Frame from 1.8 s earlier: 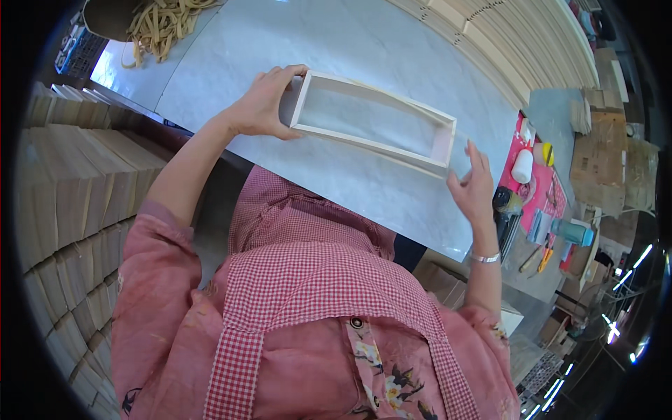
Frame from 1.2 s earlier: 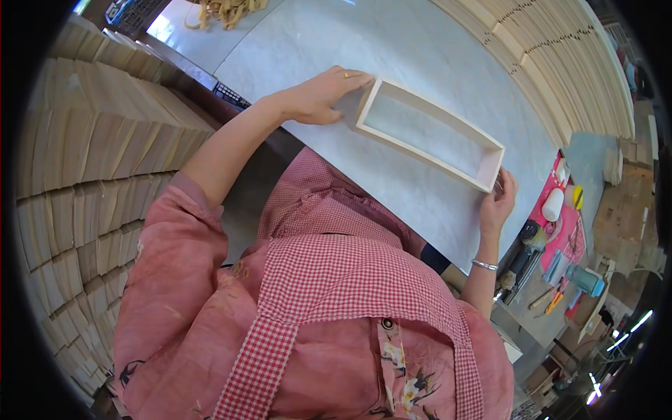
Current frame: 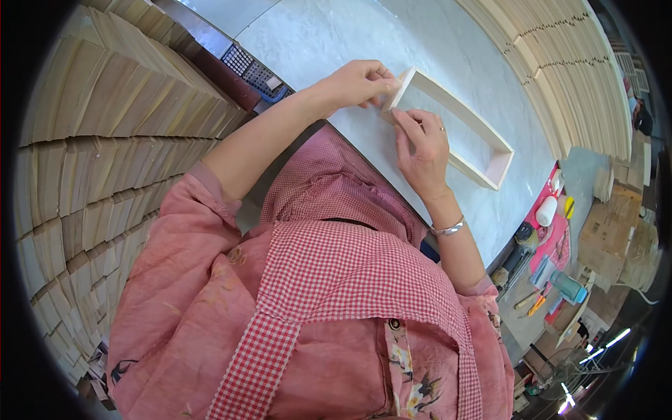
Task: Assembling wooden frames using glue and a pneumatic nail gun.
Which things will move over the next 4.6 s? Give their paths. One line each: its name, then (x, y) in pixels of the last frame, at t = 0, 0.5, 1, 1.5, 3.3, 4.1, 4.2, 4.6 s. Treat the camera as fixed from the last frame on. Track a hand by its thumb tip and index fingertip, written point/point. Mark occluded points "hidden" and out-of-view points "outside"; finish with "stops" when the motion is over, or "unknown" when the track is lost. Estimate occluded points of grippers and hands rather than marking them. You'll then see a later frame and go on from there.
white glue bottle with red nozzle: (546, 210) (546, 210) (546, 210) (546, 210) (467, 141) (492, 127) (497, 135) (514, 163)
left hand: (391, 91)/(387, 89) (395, 96)/(386, 94) (379, 97)/(377, 93) (370, 106)/(370, 99) (395, 120)/(402, 101) stops
right hand: (400, 129)/(398, 120) (400, 128)/(390, 111) (499, 187)/(507, 182) (516, 194)/(524, 192) (462, 148)/(491, 135) (484, 130)/(513, 126) (489, 137)/(517, 133) (508, 163)/(531, 164)

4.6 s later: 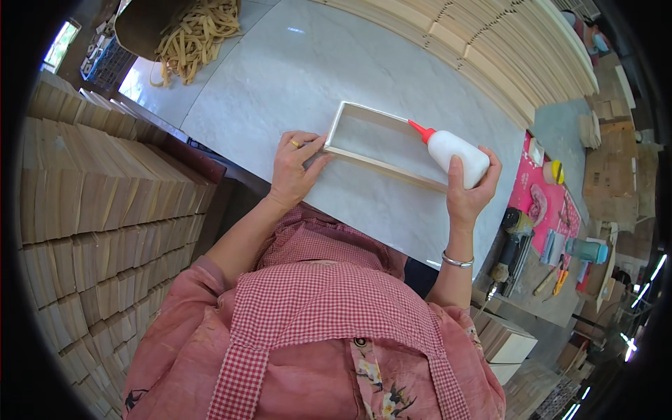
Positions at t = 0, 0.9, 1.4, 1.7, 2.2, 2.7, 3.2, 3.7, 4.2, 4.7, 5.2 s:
white glue bottle with red nozzle: (456, 156) (503, 190) (502, 212) (497, 232) (391, 187) (407, 192) (454, 216) (485, 236) (494, 236) (540, 175) (534, 180)
left hand: (325, 158)/(327, 137) (322, 156)/(322, 136) (322, 155)/(322, 136) (320, 155)/(319, 136) (329, 158)/(330, 136) (328, 157)/(329, 136) (326, 156)/(328, 135) (322, 156)/(322, 135) (318, 155)/(319, 136) (304, 158)/(305, 141) (290, 145)/(289, 132)
right hand: (453, 159)/(481, 148) (497, 190)/(521, 188) (498, 213)/(521, 208) (495, 231)/(517, 225) (395, 193)/(423, 171) (407, 195)/(439, 178) (455, 218)/(481, 209) (480, 236)/(507, 232) (493, 237)/(513, 235) (534, 176)/(539, 188) (538, 224)/(544, 231)

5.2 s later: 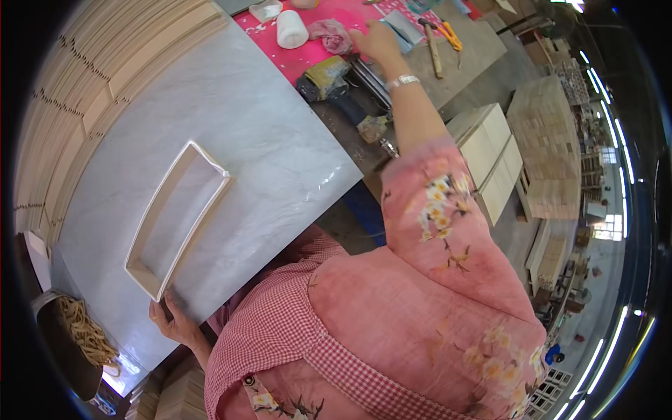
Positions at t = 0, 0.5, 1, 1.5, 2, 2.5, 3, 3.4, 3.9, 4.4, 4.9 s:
thin wooden panel: hidden (507, 160) (496, 59) (175, 292) (145, 236) (157, 235) (163, 233) (161, 235) (168, 221) (168, 219) (174, 226)
left hand: (166, 297)/(156, 291) (166, 290)/(156, 287) (165, 309)/(142, 302) (170, 327)/(166, 308) (144, 313)/(137, 299) (168, 287)/(158, 282) (165, 287)/(156, 285) (164, 290)/(158, 288) (164, 292)/(157, 290) (165, 294)/(157, 292) (172, 307)/(164, 305)
right hand: (360, 37)/(376, 31) (500, 146)/(508, 164) (480, 90)/(507, 76) (228, 274)/(164, 266) (197, 208)/(134, 193) (205, 198)/(150, 184) (212, 197)/(162, 180) (211, 200)/(158, 184) (231, 151)/(210, 137) (249, 165)/(246, 165) (253, 178)/(254, 179)

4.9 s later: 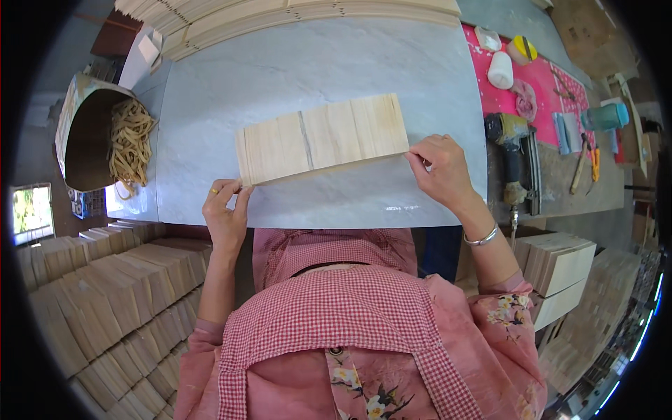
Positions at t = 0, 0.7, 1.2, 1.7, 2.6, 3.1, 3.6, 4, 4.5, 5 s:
thin wooden panel: (321, 138) (304, 140) (305, 138) (305, 141) (308, 138) (308, 133) (305, 132) (309, 128) (307, 133) (305, 134)
left hand: (249, 194)/(243, 186) (378, 162)/(366, 136) (379, 160)/(367, 137) (378, 158)/(368, 137) (375, 158)/(361, 139) stops
right hand: (415, 158)/(416, 159) (396, 110)/(398, 104) (396, 111)/(398, 108) (395, 113)/(398, 108) (407, 161)/(408, 160) (408, 160)/(408, 165) (410, 139)/(408, 115) (412, 166)/(407, 128) (522, 107)/(528, 104) (465, 99)/(467, 87)

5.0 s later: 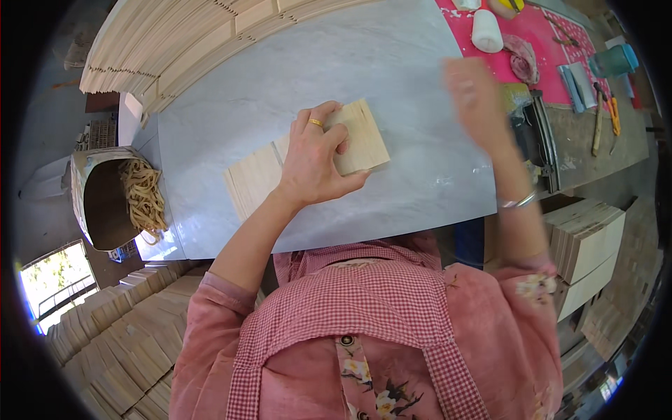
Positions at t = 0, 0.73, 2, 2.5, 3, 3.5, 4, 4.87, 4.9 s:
rectangular wooden frame: (258, 216) (258, 216) (258, 216) (258, 216) (258, 216) (258, 216) (258, 216) (319, 181) (322, 179)
thin wooden panel: (284, 163) (284, 164) hidden (307, 156) (306, 157) (306, 159) (308, 158) (302, 153) (306, 151)
yellow pneumatic nail gun: (527, 128) (527, 128) (435, 180) (429, 170) (415, 148) (411, 122) (390, 94) (394, 169) (388, 171)
right hand: (450, 78)/(450, 62) (470, 165)/(480, 172) (451, 207)/(460, 206) (438, 200)/(450, 206) (429, 177)/(444, 184) (428, 155)/(448, 165) (412, 121)/(436, 124) (417, 191)/(436, 189) (411, 193)/(430, 190)

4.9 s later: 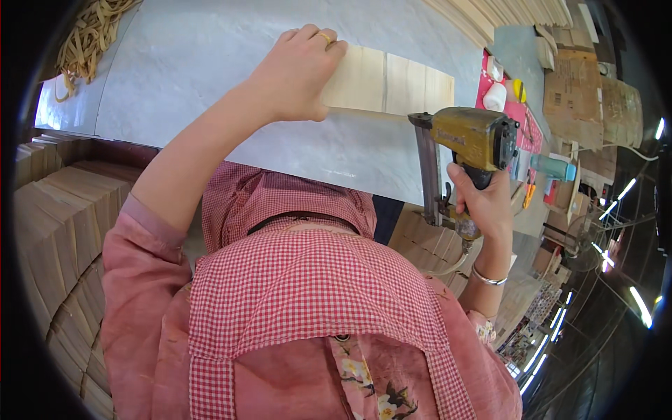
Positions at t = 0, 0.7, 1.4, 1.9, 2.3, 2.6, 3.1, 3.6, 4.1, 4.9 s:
rectangular wooden frame: (373, 113) (375, 113) (307, 81) (322, 83) (318, 78) (314, 79) (314, 79) (312, 80) (309, 79) (385, 100)
thin wooden panel: (375, 81) (380, 81) (375, 73) (385, 70) (382, 68) (355, 55) (355, 55) (356, 81) (356, 79) (400, 94)
yellow pneumatic nail gun: (467, 145) (461, 151) (419, 137) (418, 133) (415, 134) (410, 101) (404, 84) (412, 44) (410, 33) (470, 77)
left hand: (306, 95)/(339, 44) (324, 95)/(356, 46) (307, 104)/(338, 38) (322, 107)/(347, 36) (322, 106)/(338, 31) (296, 107)/(290, 42) (281, 108)/(277, 51) (327, 103)/(296, 43) (324, 104)/(296, 44) (374, 109)/(385, 77)
right hand: (454, 167)/(459, 171) (441, 168)/(443, 173) (398, 164)/(409, 165) (393, 168)/(401, 159) (388, 167)/(397, 164) (386, 138)/(399, 132) (382, 120)/(398, 111) (397, 82)/(414, 73) (399, 67)/(416, 65) (460, 99)/(467, 103)

